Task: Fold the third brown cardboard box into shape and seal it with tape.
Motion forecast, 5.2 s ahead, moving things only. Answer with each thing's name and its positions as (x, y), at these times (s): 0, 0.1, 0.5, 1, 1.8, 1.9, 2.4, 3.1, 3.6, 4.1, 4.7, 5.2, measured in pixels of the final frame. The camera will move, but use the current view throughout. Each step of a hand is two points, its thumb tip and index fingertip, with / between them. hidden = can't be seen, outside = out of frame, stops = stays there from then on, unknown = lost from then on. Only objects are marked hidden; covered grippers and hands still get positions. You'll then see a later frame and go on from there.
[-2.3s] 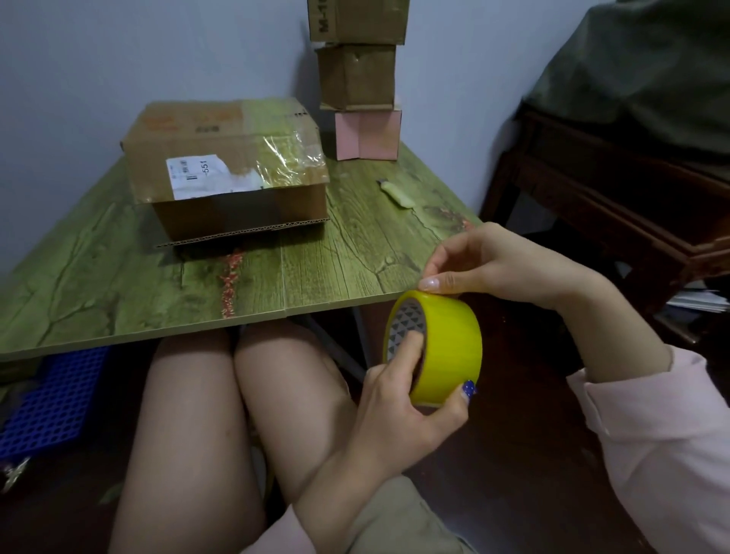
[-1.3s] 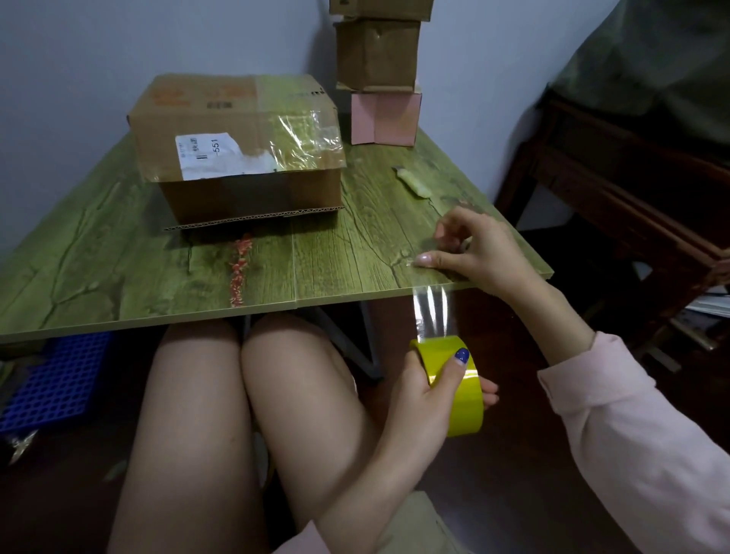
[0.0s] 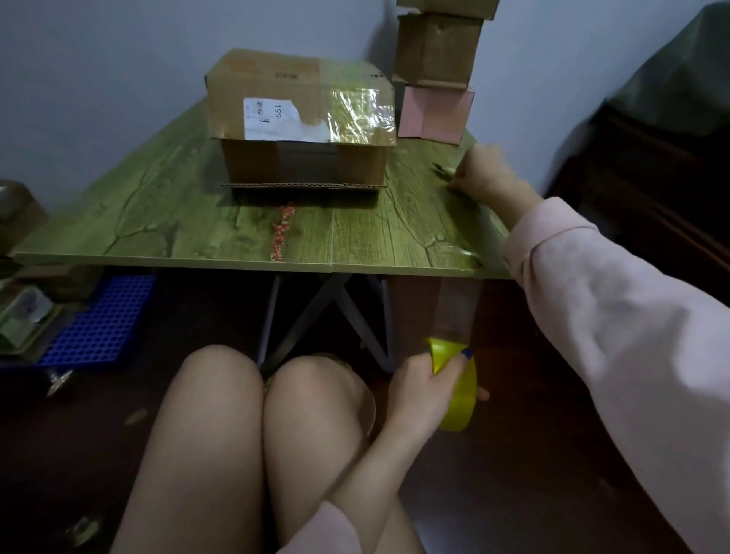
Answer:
yellow tape roll: (453, 386) (448, 408) (449, 421) (443, 436) (444, 437) (442, 435) (443, 436) (443, 434) (429, 354) (396, 364) (330, 360) (300, 389)
pale green utility knife: (449, 175) (455, 174) (480, 193) (498, 315) (489, 395) (504, 395) (523, 384) (507, 371) (502, 290) (443, 299) (390, 281) (343, 240)
left hand: (465, 351)/(460, 381) (460, 364)/(470, 394) (466, 406)/(471, 413) (477, 409)/(421, 376) (475, 412)/(447, 384) (467, 410)/(444, 385) (467, 411)/(442, 386) (465, 413)/(445, 377) (449, 383)/(395, 297) (408, 372)/(392, 352) (350, 343)/(333, 362) (306, 308)/(247, 263)
right hand: (452, 185)/(461, 180) (462, 184)/(463, 182) (480, 208)/(477, 203) (486, 310)/(491, 308) (496, 377)/(478, 364) (507, 371)/(490, 356) (460, 387)/(482, 388) (451, 375)/(486, 376) (437, 290)/(472, 296) (400, 308)/(424, 308) (341, 296)/(374, 304) (299, 280)/(336, 263)

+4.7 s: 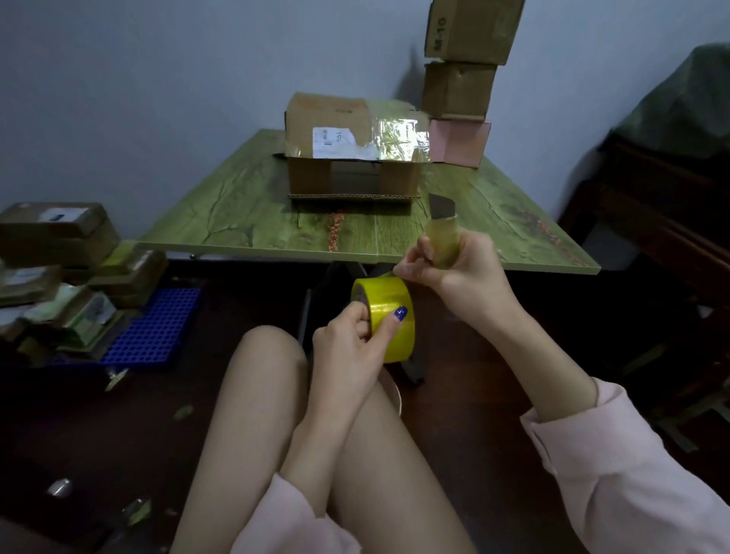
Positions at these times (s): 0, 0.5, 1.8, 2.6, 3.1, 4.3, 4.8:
yellow tape roll: (383, 320) (366, 332) (368, 330) (372, 326) (400, 297) (435, 364) (426, 393)
pale green utility knife: (443, 233) (413, 202) (425, 190) (415, 195) (438, 162) (448, 219) (446, 222)
strip of clear tape: hidden hidden hidden hidden hidden (452, 286) (444, 307)
left hand: (398, 309)/(382, 327) (367, 276)/(325, 240) (359, 251)/(365, 244) (362, 242)/(352, 245) (428, 315)/(400, 299) (455, 345)/(456, 360) (444, 359)/(442, 381)
right hand: (393, 268)/(422, 267) (365, 251)/(396, 234) (377, 251)/(403, 220) (378, 268)/(410, 235) (402, 224)/(431, 198) (418, 243)/(454, 241) (423, 249)/(446, 242)

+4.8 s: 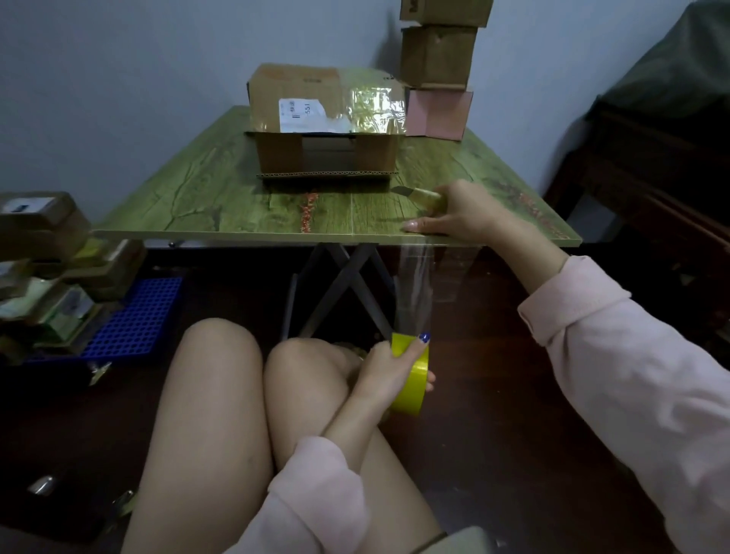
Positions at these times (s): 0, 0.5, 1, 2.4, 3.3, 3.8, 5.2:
yellow tape roll: (408, 374) (406, 382) (406, 384) (378, 363) (273, 362) (264, 348) (284, 339)
pale green utility knife: (424, 198) (457, 308) (447, 338) (443, 274) (334, 233) (314, 217) (327, 210)
left hand: (426, 339)/(424, 361) (420, 356)/(405, 339) (421, 357)/(402, 339) (385, 332)/(378, 316) (280, 314)/(264, 299) (269, 306)/(266, 281) (262, 273)/(238, 227)
right hand: (401, 227)/(426, 218) (446, 315)/(449, 304) (449, 327)/(451, 315) (393, 318)/(422, 301) (282, 300)/(315, 278) (273, 277)/(306, 249) (283, 260)/(306, 242)

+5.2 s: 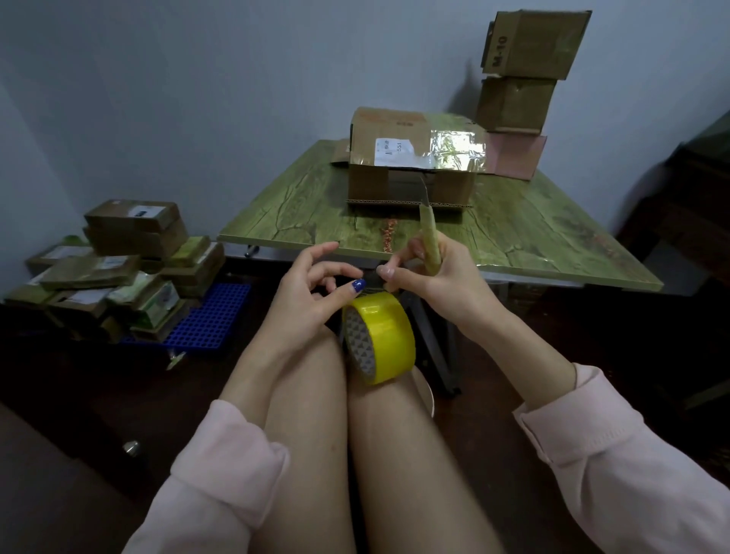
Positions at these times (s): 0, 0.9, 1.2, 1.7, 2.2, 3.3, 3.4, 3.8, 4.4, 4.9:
yellow tape roll: (379, 338) (383, 335) (384, 337) (384, 338) (376, 330) (288, 199) (290, 193) (304, 192) stops
pale green utility knife: (429, 233) (447, 228) (450, 228) (456, 233) (413, 231) (531, 217) (527, 222) (537, 215) stops
strip of clear tape: (482, 300) (482, 300) (482, 300) (482, 300) (482, 300) (482, 300) (482, 300) (489, 281) (495, 252) (566, 101)
left hand: (357, 282)/(342, 242) (378, 289)/(371, 247) (388, 286)/(387, 268) (385, 276)/(378, 277) (368, 273)/(364, 272) (309, 215)/(307, 193) (338, 208)/(339, 193) (474, 261)/(468, 261) (474, 273)/(475, 269) (417, 209)/(436, 123)
right hand: (380, 272)/(403, 258) (401, 280)/(437, 254) (405, 281)/(439, 255) (403, 280)/(437, 263) (373, 288)/(398, 267) (523, 218)/(542, 229) (516, 228)/(537, 236) (497, 240)/(493, 240) (503, 215)/(498, 218) (567, 73)/(568, 73)

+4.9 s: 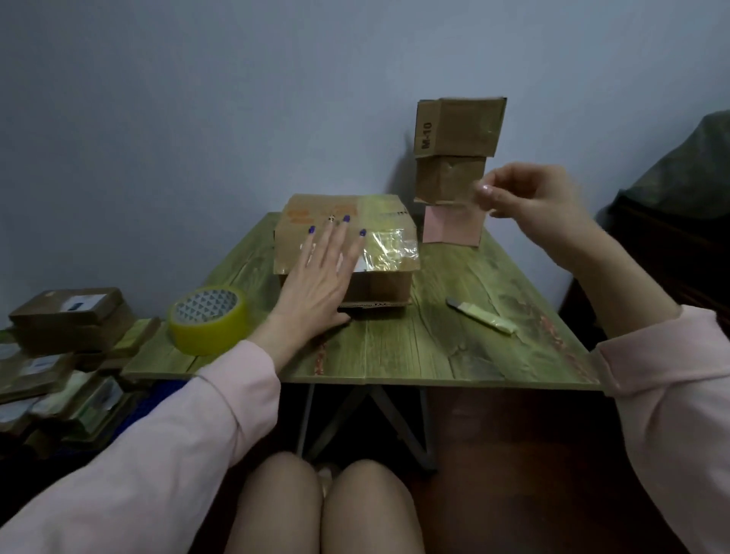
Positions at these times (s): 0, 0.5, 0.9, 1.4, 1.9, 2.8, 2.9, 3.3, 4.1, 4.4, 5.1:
large brown cardboard box with white label: (347, 251) (342, 240) (350, 214) (353, 231) (353, 241) (358, 243) stops
strip of clear tape: (476, 223) (484, 150) hidden hidden hidden (426, 144) (421, 145) (421, 117) (382, 107) (393, 131) (396, 168)
left hand: (353, 311)/(358, 228) (350, 261)/(337, 258) (358, 175)/(356, 171) (367, 153)/(366, 149) (375, 185)/(375, 173) (376, 195)/(382, 173) (377, 195)/(383, 171) (380, 195)/(383, 174) (348, 144)/(381, 174) (355, 127)/(383, 179) (352, 157)/(345, 191)
right hand: (476, 187)/(476, 190) (489, 111)/(487, 116) (541, 31)/(537, 38) (550, 35)/(547, 41) (507, 36)/(505, 42) (436, 112)/(432, 113) (429, 113)/(427, 115) (425, 67)/(421, 70) (407, 50)/(405, 49) (412, 85)/(409, 85) (420, 157)/(425, 160)

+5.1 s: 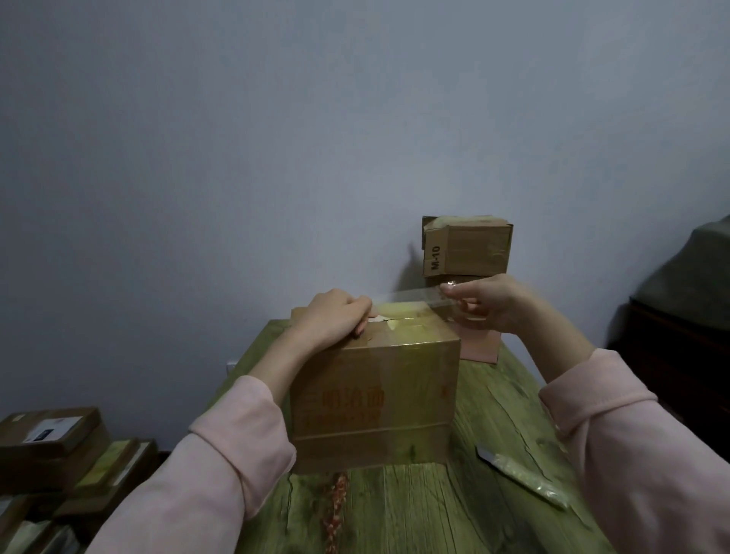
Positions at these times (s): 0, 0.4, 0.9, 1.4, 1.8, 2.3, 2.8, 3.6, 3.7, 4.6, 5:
strip of clear tape: (408, 296) (418, 310) (441, 281) (426, 226) (384, 241) (384, 256) (405, 297) (409, 311) (410, 312) (418, 314) (404, 316)
left hand: (365, 302)/(359, 341) (360, 313)/(338, 336) (372, 288)/(366, 310) (359, 282)/(375, 305) (347, 262)/(385, 302) (354, 285)/(364, 293) (364, 304)/(361, 316) (367, 302)/(358, 316) (369, 302)/(360, 316) (371, 306)/(391, 306) (375, 309)/(392, 308)
right hand: (437, 295)/(442, 298) (452, 305)/(461, 308) (448, 259)/(448, 265) (418, 188)/(418, 192) (410, 196)/(411, 194) (409, 222)/(408, 224) (436, 290)/(443, 296) (436, 310)/(444, 318) (436, 313)/(442, 320) (457, 289)/(450, 286) (406, 307)/(424, 331)

